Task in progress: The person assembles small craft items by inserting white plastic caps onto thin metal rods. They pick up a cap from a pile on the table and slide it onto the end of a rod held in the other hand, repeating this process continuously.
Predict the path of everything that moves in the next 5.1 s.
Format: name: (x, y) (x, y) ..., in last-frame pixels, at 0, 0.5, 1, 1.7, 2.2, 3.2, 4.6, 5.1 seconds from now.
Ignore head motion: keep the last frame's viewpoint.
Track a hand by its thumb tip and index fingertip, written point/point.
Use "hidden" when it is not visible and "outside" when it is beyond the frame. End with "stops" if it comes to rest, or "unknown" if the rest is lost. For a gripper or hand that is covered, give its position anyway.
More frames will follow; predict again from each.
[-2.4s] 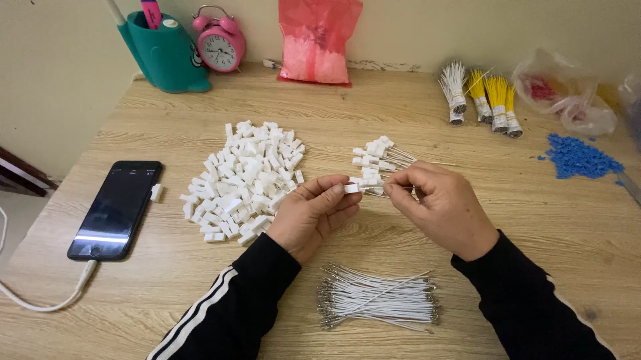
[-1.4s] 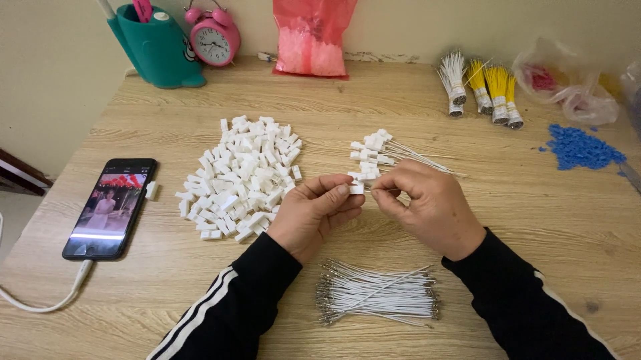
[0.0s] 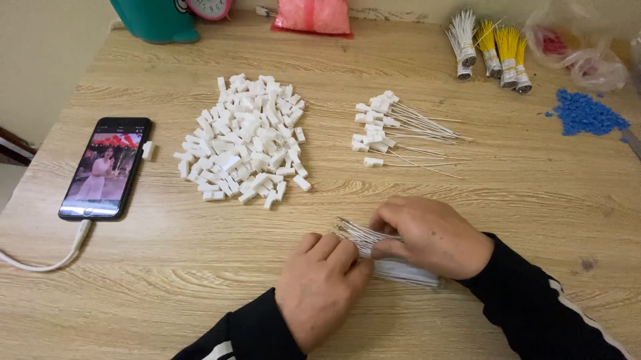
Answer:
handful of thin white metal-tipped rods: (386, 243) (379, 259) (376, 226) (484, 139) (406, 155) (394, 161) (406, 156) (414, 154)
left hand: (359, 259)/(361, 267) (356, 278)/(357, 286) (361, 286)/(363, 283) (368, 284)/(365, 291) (314, 193)/(316, 191) (368, 178)/(365, 173) (323, 168)/(314, 149) (351, 159)/(356, 135)
right hand: (372, 253)/(382, 233) (376, 264)/(384, 259) (372, 234)/(363, 233) (469, 132)/(468, 123) (387, 172)/(405, 181) (380, 167)/(395, 190) (389, 170)/(397, 180) (395, 164)/(404, 175)

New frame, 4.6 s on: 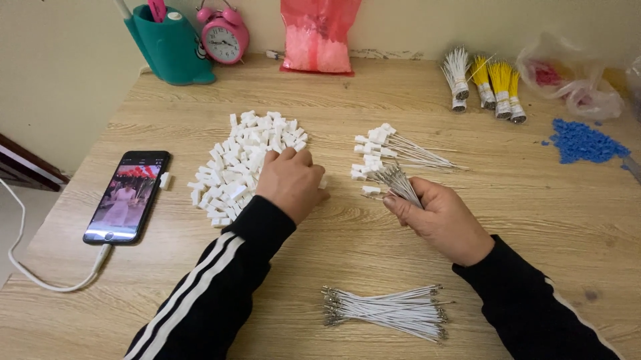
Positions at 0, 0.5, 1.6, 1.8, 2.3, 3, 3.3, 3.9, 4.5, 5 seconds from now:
handful of thin white metal-tipped rods: (401, 185) (407, 184) (403, 189) (404, 190) (400, 194) (398, 193) (437, 166) (428, 164) (359, 188) (393, 168)
white plastic cap: hidden hidden (363, 194) (366, 197) (370, 200) (379, 205) (371, 188) (355, 181) hidden hidden
left hand: (325, 195)/(317, 178) (350, 187)/(355, 165) (354, 189)/(356, 186) (356, 192)/(358, 188) (360, 197)/(361, 193) (373, 203)/(370, 198) (367, 185)/(362, 181) (340, 181)/(343, 170) (311, 177)/(310, 170) (355, 188)/(366, 174)
right hand: (385, 199)/(393, 208) (389, 193)/(398, 203) (400, 205)/(400, 199) (397, 204)/(397, 199) (392, 208)/(393, 205) (392, 206)/(394, 204) (427, 168)/(423, 181) (422, 170)/(424, 188) (357, 198)/(352, 182) (392, 177)/(393, 188)

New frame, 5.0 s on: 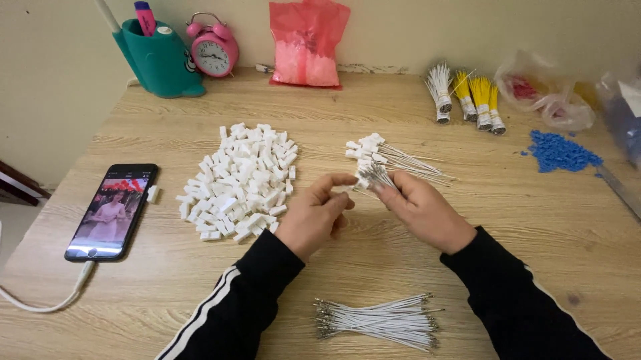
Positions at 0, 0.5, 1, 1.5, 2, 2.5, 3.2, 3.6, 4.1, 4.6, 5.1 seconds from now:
handful of thin white metal-tipped rods: (381, 177) (378, 199) (384, 191) (389, 187) (392, 190) (396, 190) (392, 196) (390, 198) (383, 203) (391, 191) (400, 181)
white plastic cap: hidden hidden hidden (347, 204) (351, 210) (351, 208) (351, 207) (353, 207) (357, 212) (364, 200) (352, 205)
white plastic cap: hidden hidden hidden hidden (336, 214) (336, 210) (334, 208) (334, 207) (336, 212) (324, 200) (328, 203)
left hand: (344, 197)/(355, 183) (352, 199)/(354, 206) (353, 199)/(355, 211) (359, 214)/(359, 188) (360, 221)/(365, 194) (355, 216)/(357, 193) (355, 216)/(355, 193) (355, 214)/(355, 195) (361, 220)/(357, 203) (343, 204)/(349, 193) (350, 211)/(349, 200)
right hand: (380, 186)/(381, 197) (368, 205)/(369, 216) (368, 202)/(369, 203) (373, 193)/(377, 201) (382, 204)/(382, 204) (384, 203)/(386, 205) (379, 210)/(377, 204) (375, 210)/(378, 207) (373, 218)/(373, 213) (384, 204)/(381, 204) (395, 186)/(407, 198)

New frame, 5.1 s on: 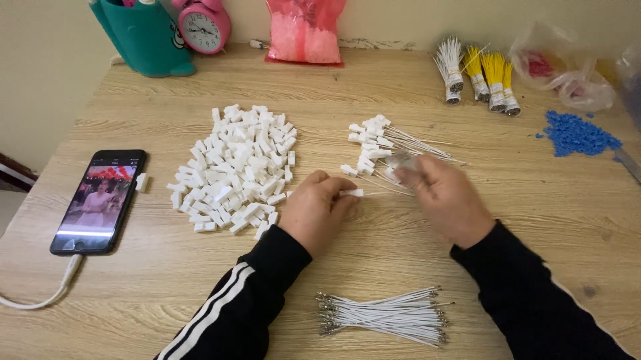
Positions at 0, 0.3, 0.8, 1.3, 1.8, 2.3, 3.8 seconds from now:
handful of thin white metal-tipped rods: (407, 167) (400, 169) (384, 183) (396, 176) (392, 181) (389, 183) (411, 177)
white plastic cap: (330, 190) (332, 192) (337, 195) (344, 189) (338, 195) hidden (357, 185)
left hand: (353, 199)/(351, 187) (359, 200)/(353, 176) (366, 187)/(366, 187) (355, 192)/(362, 178) (361, 187)/(364, 192) (356, 184)/(358, 194) (351, 186)/(363, 172)
right hand: (402, 172)/(414, 185) (393, 176)/(407, 192) (374, 192)/(379, 201) (386, 188)/(383, 189) (381, 189)/(376, 188) (381, 193)/(378, 190) (392, 182)/(399, 190)

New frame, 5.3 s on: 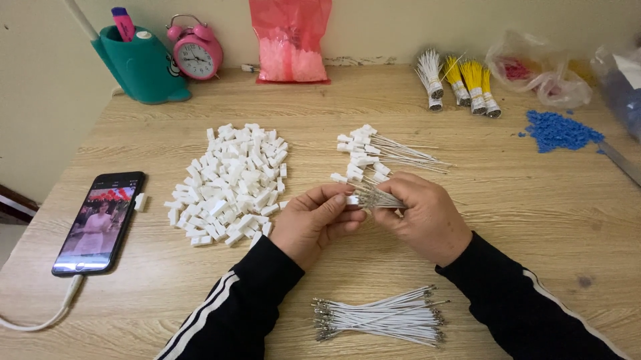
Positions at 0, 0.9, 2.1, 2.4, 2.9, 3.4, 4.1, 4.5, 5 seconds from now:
handful of thin white metal-tipped rods: (383, 198) (445, 142) (376, 193) (385, 187) (389, 181) (391, 182) (382, 192) (375, 193) (381, 181)
white plastic cap: (353, 200) (339, 215) stops
white plastic cap: hidden hidden hidden hidden (345, 198) (349, 200) (354, 203) (357, 204) (355, 190)
left hand: (342, 197)/(352, 191) (321, 182)/(325, 165) (349, 196)/(353, 200) (348, 196)/(352, 206) (349, 202)/(357, 189) (343, 196)/(354, 192) (347, 199)/(355, 195) (350, 199)/(355, 198) (292, 188)/(278, 182)
right hand: (373, 205)/(370, 198) (432, 148)/(430, 146) (363, 194)/(360, 200) (366, 195)/(363, 191) (378, 189)/(375, 192) (379, 194)/(380, 197) (376, 207)/(376, 206) (375, 210)/(372, 207) (379, 191)/(376, 190)

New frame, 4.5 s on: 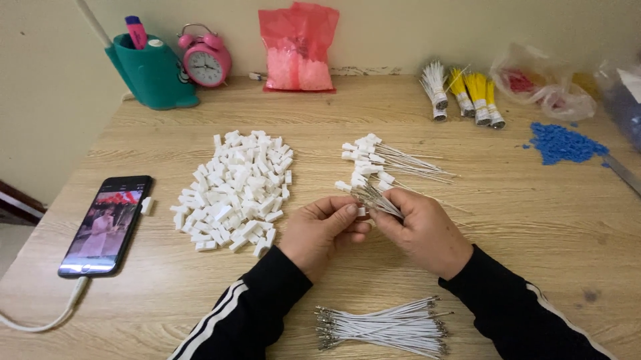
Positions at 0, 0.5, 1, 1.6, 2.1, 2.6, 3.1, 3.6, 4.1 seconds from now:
handful of thin white metal-tipped rods: (379, 201) (385, 189) (402, 175) (387, 194) (391, 200) (401, 191) (403, 191) (400, 193) (391, 200)
white plastic cap: (361, 211) (359, 197) (361, 211) stops
left hand: (354, 207)/(358, 205) (297, 194)/(283, 188) (306, 200)/(297, 197) (358, 207)/(362, 201) (358, 208)/(363, 208) (350, 210)/(347, 190) (347, 211)/(354, 198) stops
right hand: (378, 218)/(375, 215) (383, 199)/(380, 198) (391, 178)/(391, 193) (380, 198)/(378, 205) (375, 206)/(375, 204) (388, 194)/(386, 203) (390, 199)/(389, 203) (389, 202)/(387, 204) (382, 212)/(381, 208)

